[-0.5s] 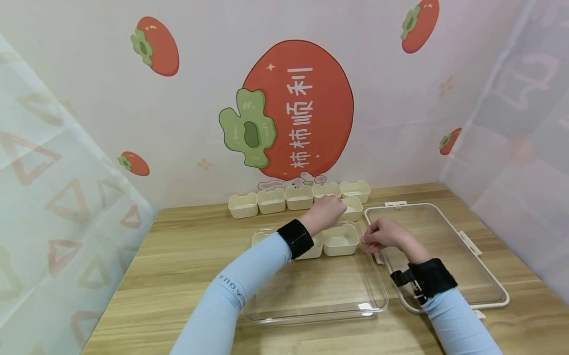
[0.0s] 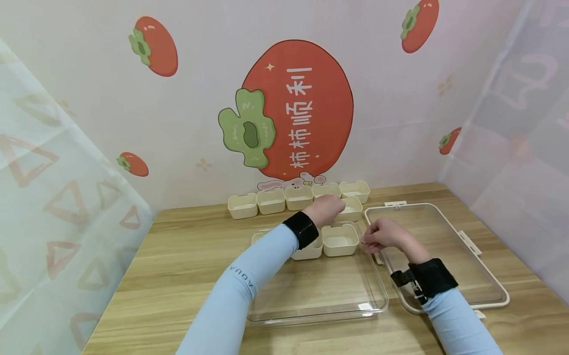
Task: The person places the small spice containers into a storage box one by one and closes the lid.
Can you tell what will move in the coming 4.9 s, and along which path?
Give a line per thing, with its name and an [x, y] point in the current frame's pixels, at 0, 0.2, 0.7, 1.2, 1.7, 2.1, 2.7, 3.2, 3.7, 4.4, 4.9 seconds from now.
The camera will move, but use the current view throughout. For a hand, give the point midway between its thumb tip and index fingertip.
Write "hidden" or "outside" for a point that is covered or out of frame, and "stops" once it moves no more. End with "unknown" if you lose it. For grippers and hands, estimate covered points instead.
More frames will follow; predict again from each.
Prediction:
small cream spice container: [350, 209] [350, 209] [351, 208] [350, 209] [353, 208] [357, 202] [359, 202] [360, 209] [356, 211] [346, 224] [336, 233]
left hand: [332, 213] [332, 213] [333, 213] [335, 213] [339, 210] [338, 208] [340, 211] [340, 218] [336, 221] [321, 235] [313, 247]

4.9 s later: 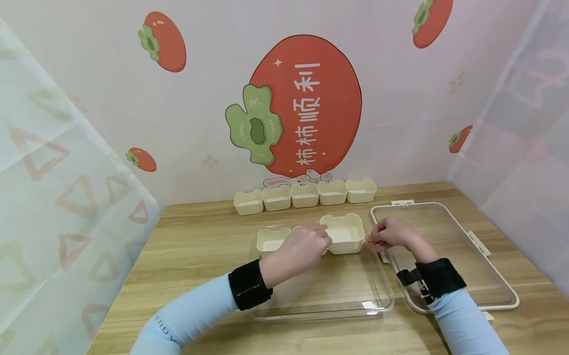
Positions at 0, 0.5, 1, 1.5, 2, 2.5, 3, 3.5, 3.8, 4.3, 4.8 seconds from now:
small cream spice container: [342, 232] [331, 242] [319, 250] [304, 255] [292, 264] [285, 265] [282, 267] [279, 267] stops
left hand: [319, 245] [308, 254] [296, 260] [279, 268] [268, 276] [260, 278] [257, 281] [255, 281] [253, 280] [250, 281] [256, 279]

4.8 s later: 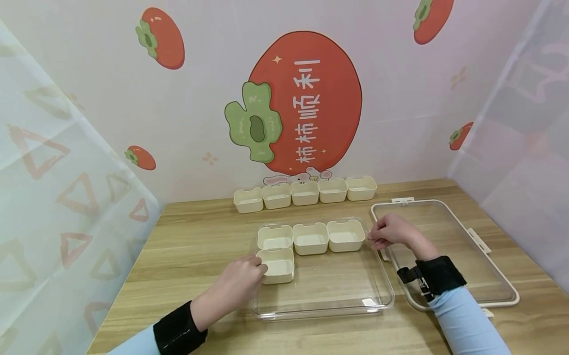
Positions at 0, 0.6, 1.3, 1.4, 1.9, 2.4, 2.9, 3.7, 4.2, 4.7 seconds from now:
left hand: [256, 278] [251, 243] [245, 218] [243, 213] [238, 205] [234, 205] [233, 208] [235, 202] [235, 201] [243, 203]

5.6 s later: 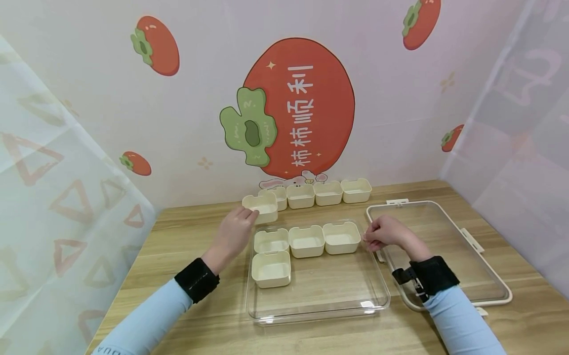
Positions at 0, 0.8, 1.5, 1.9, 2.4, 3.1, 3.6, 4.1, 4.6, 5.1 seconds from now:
small cream spice container: [260, 207] [276, 219] [288, 231] [295, 237] [304, 243] [314, 255] [316, 262] stops
left hand: [249, 215] [260, 228] [274, 241] [280, 248] [285, 258] [289, 269] [291, 274] [293, 273] stops

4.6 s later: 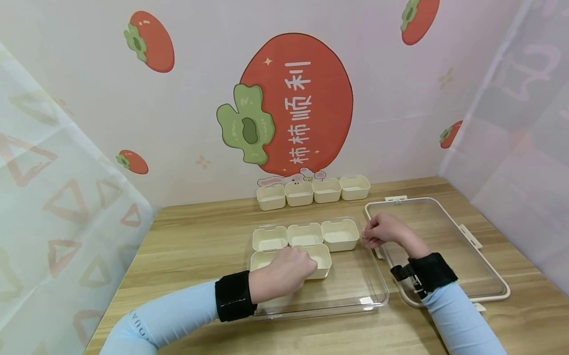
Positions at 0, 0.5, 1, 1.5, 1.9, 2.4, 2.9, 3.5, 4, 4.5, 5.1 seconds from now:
left hand: [293, 272] [296, 272] [297, 273] [297, 274] [297, 275] [298, 276] [297, 273] [296, 272] [291, 269] [288, 237] [260, 208]

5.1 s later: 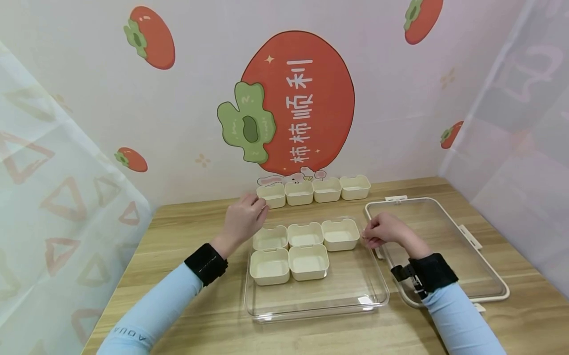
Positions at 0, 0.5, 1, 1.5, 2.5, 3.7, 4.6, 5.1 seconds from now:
small cream spice container: [272, 195] [272, 195] [272, 195] [273, 196] [273, 196] [273, 194] [281, 199] [289, 206]
left hand: [261, 208] [259, 201] [261, 200] [259, 200] [259, 201] [259, 200] [268, 207] [274, 213]

